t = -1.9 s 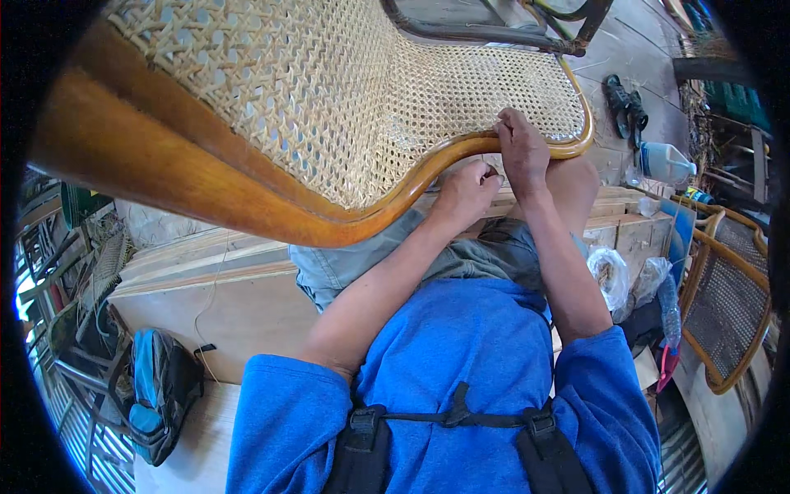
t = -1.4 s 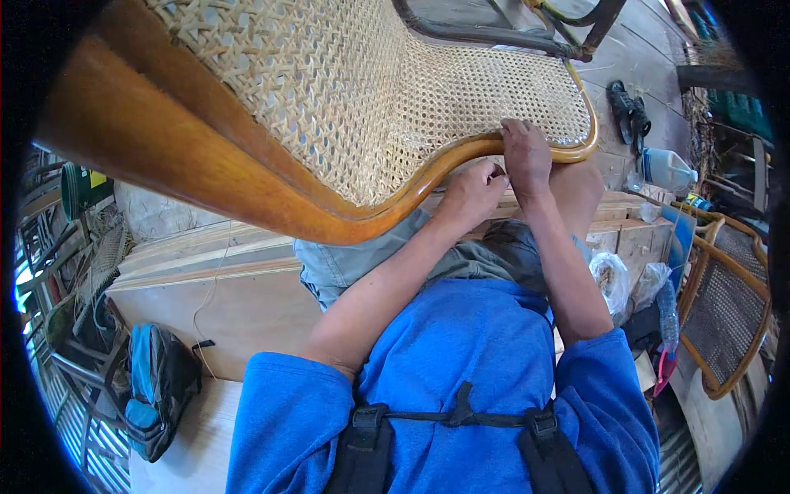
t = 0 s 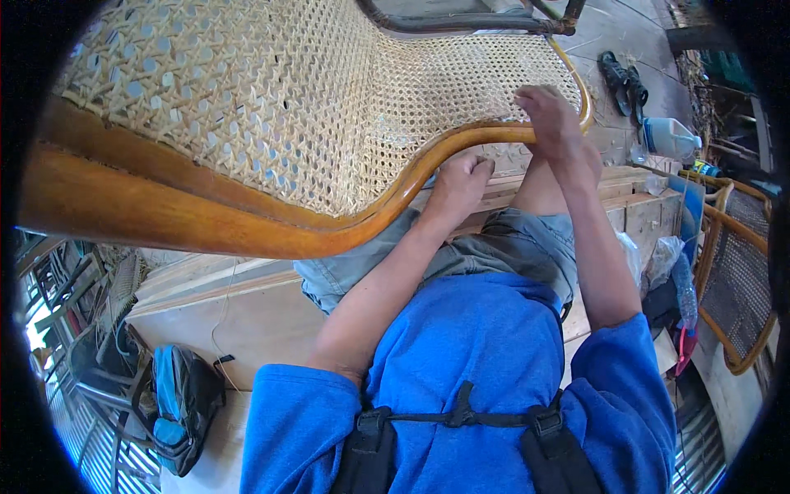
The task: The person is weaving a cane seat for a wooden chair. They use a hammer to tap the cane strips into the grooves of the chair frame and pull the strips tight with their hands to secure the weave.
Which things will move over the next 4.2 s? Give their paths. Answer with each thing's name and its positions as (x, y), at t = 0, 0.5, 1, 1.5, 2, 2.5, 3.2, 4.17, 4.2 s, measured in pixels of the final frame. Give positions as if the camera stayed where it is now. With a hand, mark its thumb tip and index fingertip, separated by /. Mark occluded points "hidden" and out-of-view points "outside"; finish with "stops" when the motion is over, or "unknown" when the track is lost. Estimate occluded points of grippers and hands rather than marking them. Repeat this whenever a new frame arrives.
wooden chair with woven cane seat and back: (346, 105) (337, 101) (332, 95) (339, 93) (344, 98) (333, 105) (340, 114) stops
hammer: hidden hidden hidden hidden (570, 284) (603, 278) (522, 168) (512, 167) (512, 168)
left hand: (490, 163)/(485, 175) (486, 141)/(479, 139) (481, 123)/(478, 117) (480, 121)/(480, 117) (468, 111)/(465, 104) (456, 147)/(448, 141) (465, 148)/(457, 147) stops
right hand: (513, 106)/(512, 97) (527, 127)/(521, 112) (518, 126)/(513, 124) (541, 99)/(541, 91) (567, 292)/(569, 287) (611, 265)/(600, 258) (522, 174)/(534, 184) (512, 178)/(522, 187) (511, 177)/(521, 187)

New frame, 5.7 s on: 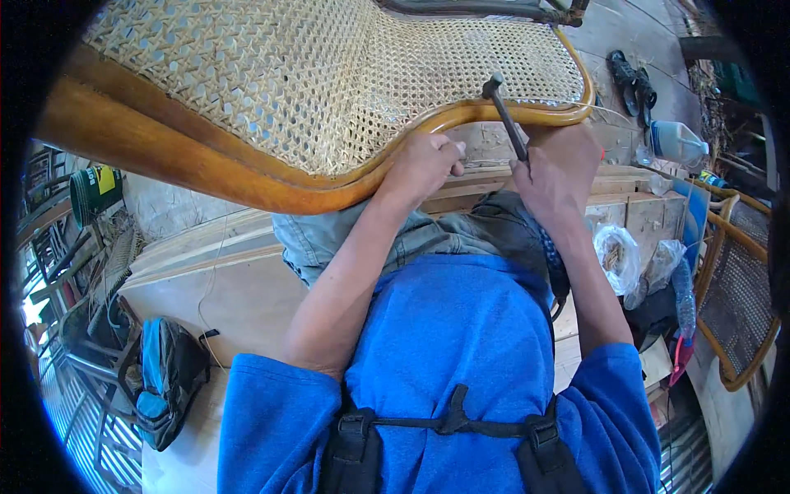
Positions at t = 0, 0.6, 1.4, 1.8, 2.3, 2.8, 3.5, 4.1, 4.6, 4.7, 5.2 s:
hammer: (518, 148) (516, 146) (516, 137) (509, 150) (505, 137) (500, 143) (507, 138) (527, 145) (588, 280) (575, 290) (560, 301)
left hand: (462, 149)/(455, 168) (452, 123)/(456, 138) (456, 129)/(459, 145) (454, 129)/(458, 145) (457, 130)/(460, 146) (456, 129)/(459, 145) (457, 131)/(461, 145) (457, 131)/(462, 141) (535, 224)/(517, 175) (515, 224)/(497, 174) (462, 115)/(498, 155)
right hand: (519, 157)/(529, 165) (513, 156)/(525, 164) (510, 155)/(523, 164) (509, 159)/(520, 165) (501, 155)/(513, 161) (500, 154)/(513, 160) (504, 153)/(516, 158) (529, 147)/(542, 142) (580, 277)/(580, 284) (565, 290)/(567, 300) (581, 294)/(579, 292)

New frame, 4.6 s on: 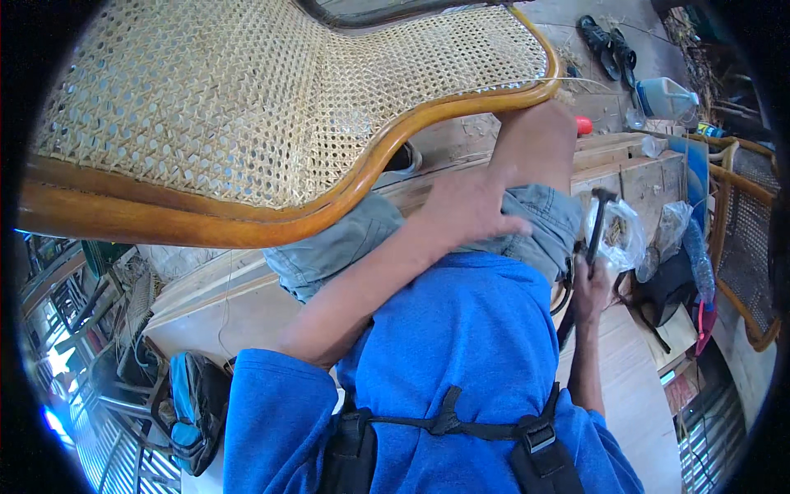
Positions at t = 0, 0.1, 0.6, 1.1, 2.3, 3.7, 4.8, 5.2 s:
wooden chair with woven cane seat and back: (294, 105) (294, 105) (294, 105) (294, 105) (294, 105) (315, 110) (327, 109) (327, 108)
hammer: (589, 259) (579, 272) (565, 285) hidden hidden hidden hidden hidden
left hand: (517, 212)/(493, 165) (498, 215)/(474, 169) (419, 119)/(465, 150) (392, 118)/(475, 137) (456, 138)/(466, 157) (468, 142)/(467, 161) stops
right hand: (581, 257)/(583, 265) (569, 273)/(573, 282) (586, 275)/(583, 273) (488, 179)/(477, 164) (475, 144)/(473, 139) (460, 88)/(461, 83) stops

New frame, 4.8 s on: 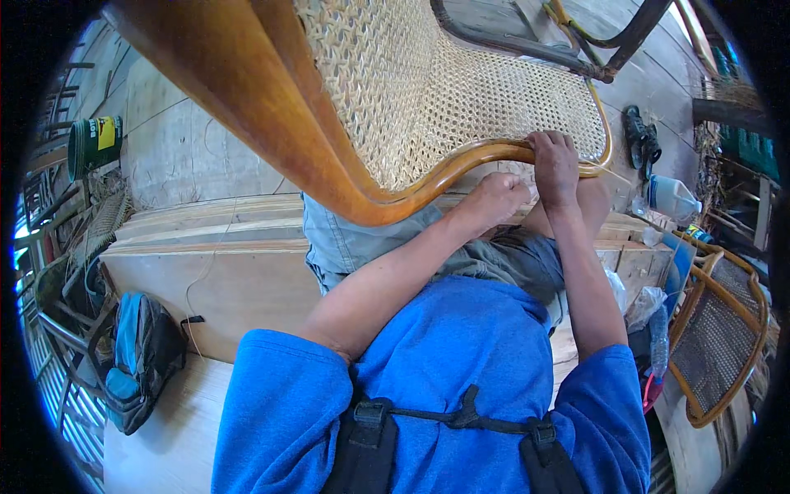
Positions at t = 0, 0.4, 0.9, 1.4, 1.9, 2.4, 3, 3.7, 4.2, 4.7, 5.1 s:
left hand: (530, 192)/(520, 206) (528, 191)/(519, 205) (515, 165)/(519, 191) (471, 131)/(528, 163) (507, 145)/(531, 174) (520, 167)/(524, 185) (519, 166)/(521, 181) (527, 168)/(529, 178) (518, 175)/(510, 175) (519, 190)/(512, 190) (519, 189)/(512, 190)
right hand: (539, 143)/(535, 139) (533, 138)/(531, 137) (534, 135)/(528, 131) (539, 179)/(541, 167) (521, 178)/(519, 171) (529, 182)/(528, 176) (541, 152)/(537, 149) (545, 168)/(539, 167) (553, 157)/(546, 156) (543, 147)/(542, 141) (544, 144)/(541, 139)

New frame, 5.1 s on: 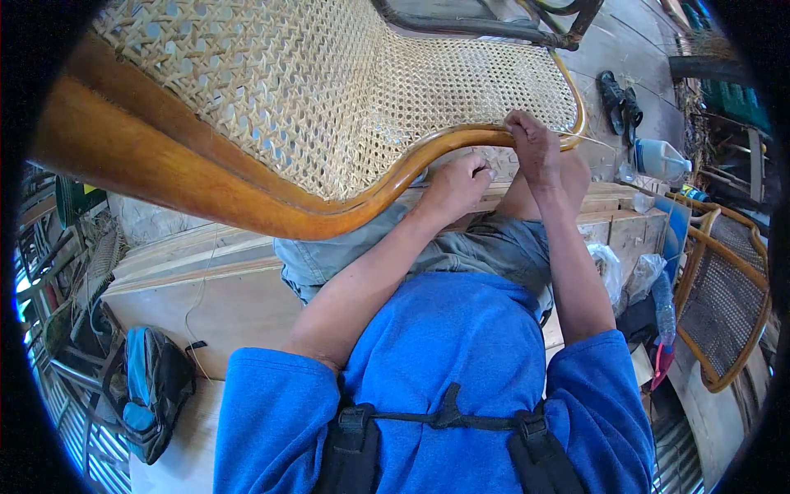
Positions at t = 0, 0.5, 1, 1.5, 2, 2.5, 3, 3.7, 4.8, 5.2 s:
wooden chair with woven cane seat and back: (353, 99) (352, 99) (358, 97) (362, 96) (366, 99) (369, 99) (367, 101) (372, 101) (377, 98) (383, 97)

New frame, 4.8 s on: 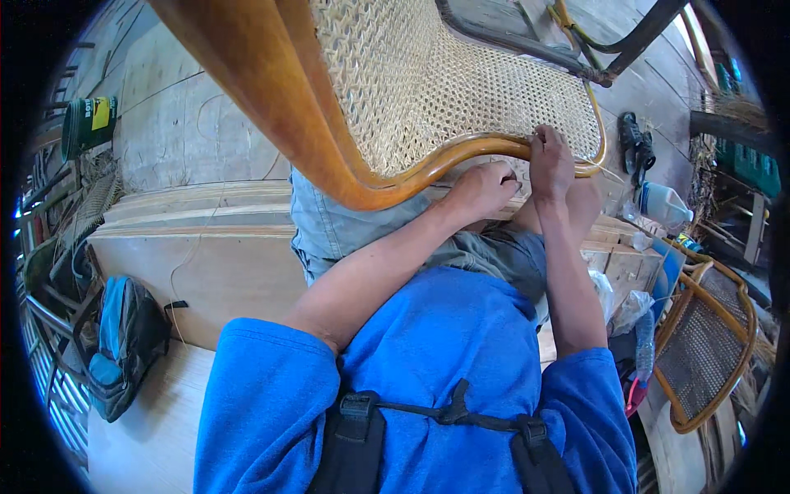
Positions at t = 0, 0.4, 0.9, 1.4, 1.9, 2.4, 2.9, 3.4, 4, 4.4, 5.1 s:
wooden chair with woven cane seat and back: (417, 89) (423, 89) (427, 91) (428, 91) (425, 90) (381, 75) (383, 61) (414, 58) (443, 51) stops
thin cane strip: (583, 159) (583, 162) (586, 165) (587, 165) (588, 168) (585, 162) (600, 171) (601, 168) (546, 195) (544, 202) (547, 148)
left hand: (517, 184)/(505, 184) (518, 183)/(505, 183) (521, 184)/(508, 183) (520, 185)/(511, 184) (516, 184)/(505, 184) (502, 171)/(496, 167) (518, 136)/(517, 130) (520, 140)/(520, 135) (513, 142)/(510, 137) (514, 142)/(519, 139) (518, 140)/(522, 137)
right hand: (537, 136)/(539, 130) (537, 138)/(535, 136) (540, 144)/(534, 135) (542, 142)/(535, 136) (541, 141)/(539, 141) (527, 136)/(526, 133) (557, 157)/(553, 148) (557, 160)/(552, 150) (541, 184)/(545, 179) (535, 190)/(535, 184) (609, 150)/(611, 141)

